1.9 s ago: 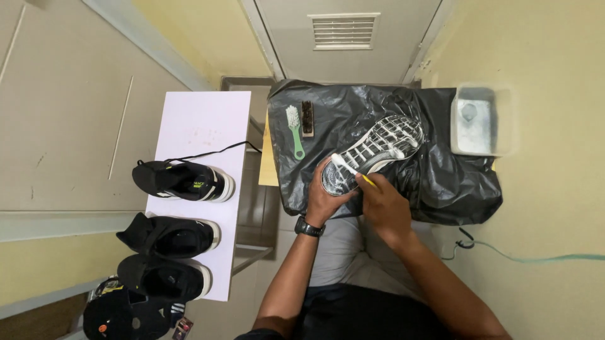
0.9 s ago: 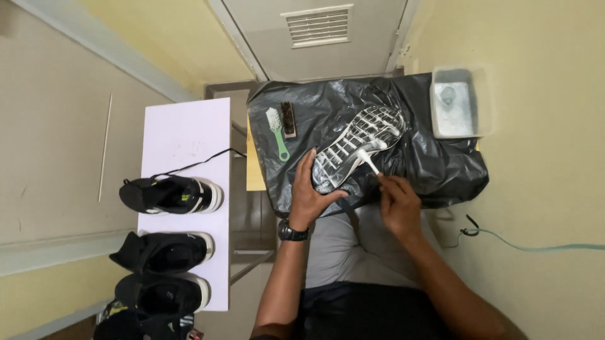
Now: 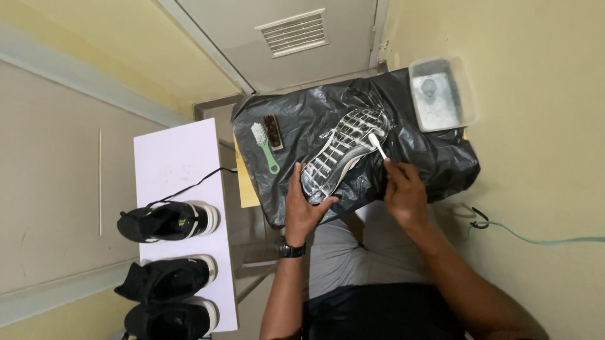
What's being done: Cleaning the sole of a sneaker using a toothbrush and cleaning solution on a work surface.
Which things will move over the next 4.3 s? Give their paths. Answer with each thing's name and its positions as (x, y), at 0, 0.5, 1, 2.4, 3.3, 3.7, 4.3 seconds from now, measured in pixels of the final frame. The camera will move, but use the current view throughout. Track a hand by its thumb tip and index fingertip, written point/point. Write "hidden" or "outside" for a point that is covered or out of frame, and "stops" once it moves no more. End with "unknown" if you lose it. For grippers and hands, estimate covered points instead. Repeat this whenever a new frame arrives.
white and yellow toothbrush: (383, 154) (333, 194) (372, 148) (368, 148) (359, 137) (391, 145) (365, 135)
left hand: (337, 199)/(296, 162) (334, 196)/(303, 162) (335, 199)/(304, 165) (339, 192)/(343, 149) (351, 156)/(326, 147) (349, 139)/(318, 148) (354, 139)/(310, 153)
right hand: (393, 176)/(385, 162) (350, 210)/(334, 202) (382, 168)/(371, 151) (381, 167)/(367, 154) (374, 148)/(363, 146) (406, 161)/(395, 155) (381, 144)/(369, 142)

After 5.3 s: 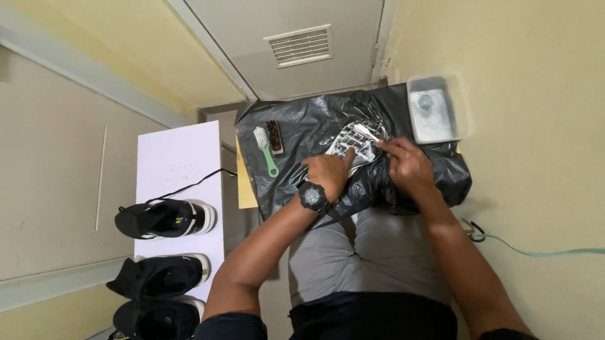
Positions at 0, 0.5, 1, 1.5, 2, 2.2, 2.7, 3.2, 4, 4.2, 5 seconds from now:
white and yellow toothbrush: (377, 141) (391, 140) (388, 128) (389, 141) (382, 149) (382, 152) (383, 141) (378, 155) (392, 141) (391, 136) (373, 172)
left hand: (353, 147)/(313, 160) (362, 172)/(345, 158) (336, 186)/(351, 148) (334, 192)/(351, 153) (335, 199)/(350, 151) stops
right hand: (393, 153)/(379, 147) (403, 155)/(391, 146) (405, 136)/(401, 134) (397, 158)/(388, 144) (392, 170)/(381, 155) (393, 170)/(382, 156) (392, 158)/(383, 142) (384, 182)/(377, 162) (398, 157)/(390, 145) (397, 153)/(390, 140) (386, 196)/(374, 178)

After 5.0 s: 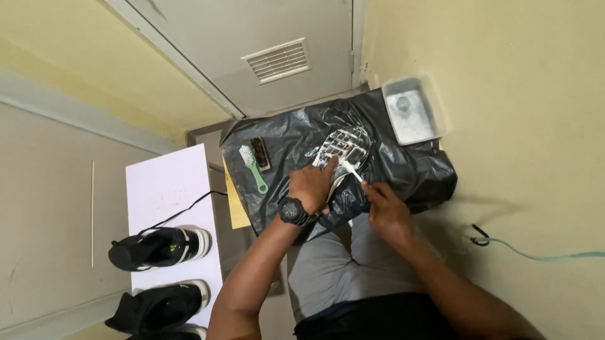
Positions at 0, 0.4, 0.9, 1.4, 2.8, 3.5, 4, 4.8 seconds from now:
white and yellow toothbrush: (359, 178) (368, 179) (386, 153) (414, 114) (349, 181) (356, 170) stops
left hand: (325, 214)/(333, 161) (325, 213)/(333, 159) (324, 225)/(297, 171) (321, 222)/(290, 186) (320, 223)/(298, 182) stops
right hand: (374, 201)/(361, 184) (381, 200)/(370, 183) (397, 172)/(389, 156) (420, 117)/(419, 119) (362, 202)/(350, 185) (369, 187)/(356, 175) stops

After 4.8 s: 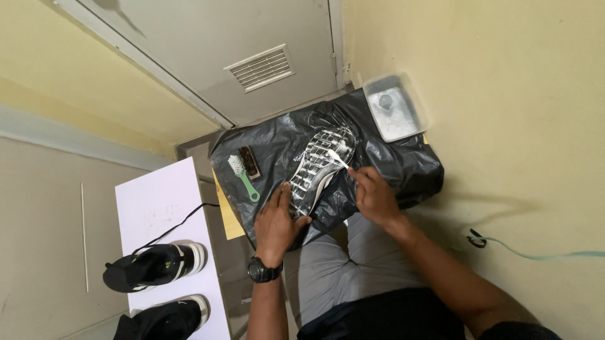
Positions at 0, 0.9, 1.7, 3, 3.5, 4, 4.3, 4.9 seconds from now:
white and yellow toothbrush: (346, 166) (335, 178) (338, 176) (339, 169) (345, 159) (325, 183) (326, 186) (328, 159)
right hand: (361, 181)/(349, 170) (351, 195)/(339, 184) (353, 190)/(341, 182) (353, 186)/(340, 174) (358, 174)/(345, 164) (345, 201)/(328, 186) (346, 199)/(328, 188) (342, 177)/(329, 166)

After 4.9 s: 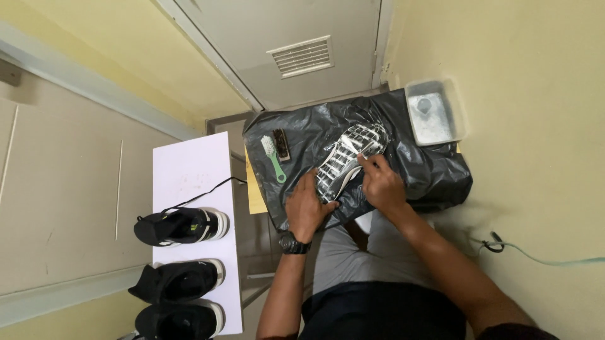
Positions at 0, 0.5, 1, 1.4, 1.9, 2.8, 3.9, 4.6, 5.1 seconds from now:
white and yellow toothbrush: (358, 154) (348, 177) (379, 169) (391, 157) (378, 157) (376, 157) (420, 134) (432, 100) (368, 160)
left hand: (337, 207)/(316, 171) (339, 208)/(316, 169) (349, 196)/(332, 160) (358, 186)/(346, 151) (359, 177)/(346, 147) (352, 177)/(347, 150) (347, 190)/(328, 148) (332, 197)/(290, 167) (331, 194)/(303, 165)
right hand: (370, 173)/(358, 161) (362, 196)/(347, 184) (387, 186)/(381, 171) (399, 175)/(393, 158) (390, 174)/(378, 161) (388, 173)/(376, 163) (428, 158)/(421, 137) (439, 116)/(431, 106) (380, 173)/(370, 162)

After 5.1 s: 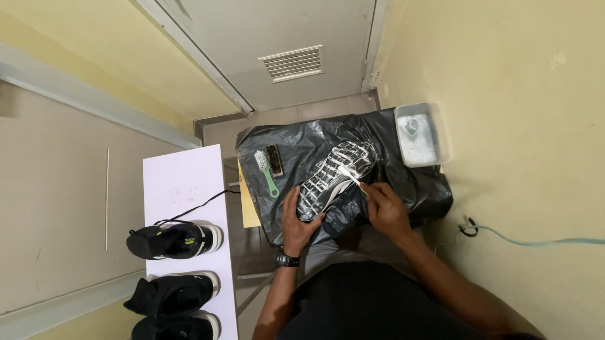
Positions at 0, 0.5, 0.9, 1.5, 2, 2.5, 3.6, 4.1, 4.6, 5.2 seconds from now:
black sneaker with soapy sole: (335, 179) (337, 182) (337, 184) (337, 184) (336, 182) (333, 185) (343, 170) (343, 170) (343, 162) (341, 162)
white and yellow toothbrush: (358, 183) (348, 188) (367, 166) (354, 167) (352, 176) (371, 160) (333, 195) (348, 174) (336, 196) (361, 178)
left hand: (324, 215)/(297, 187) (329, 221)/(300, 193) (330, 223)/(303, 196) (331, 224)/(301, 197) (329, 223)/(301, 194) (329, 221)/(292, 193) (336, 206)/(315, 170) (336, 203)/(315, 166) (334, 197)/(314, 158) (334, 193)/(306, 153)
right hand: (370, 196)/(361, 185) (361, 201)/(351, 194) (377, 180)/(368, 171) (368, 177)/(356, 173) (368, 187)/(356, 177) (378, 172)/(372, 160) (349, 211)/(337, 201) (359, 191)/(348, 179) (352, 207)/(339, 200) (374, 193)/(364, 183)

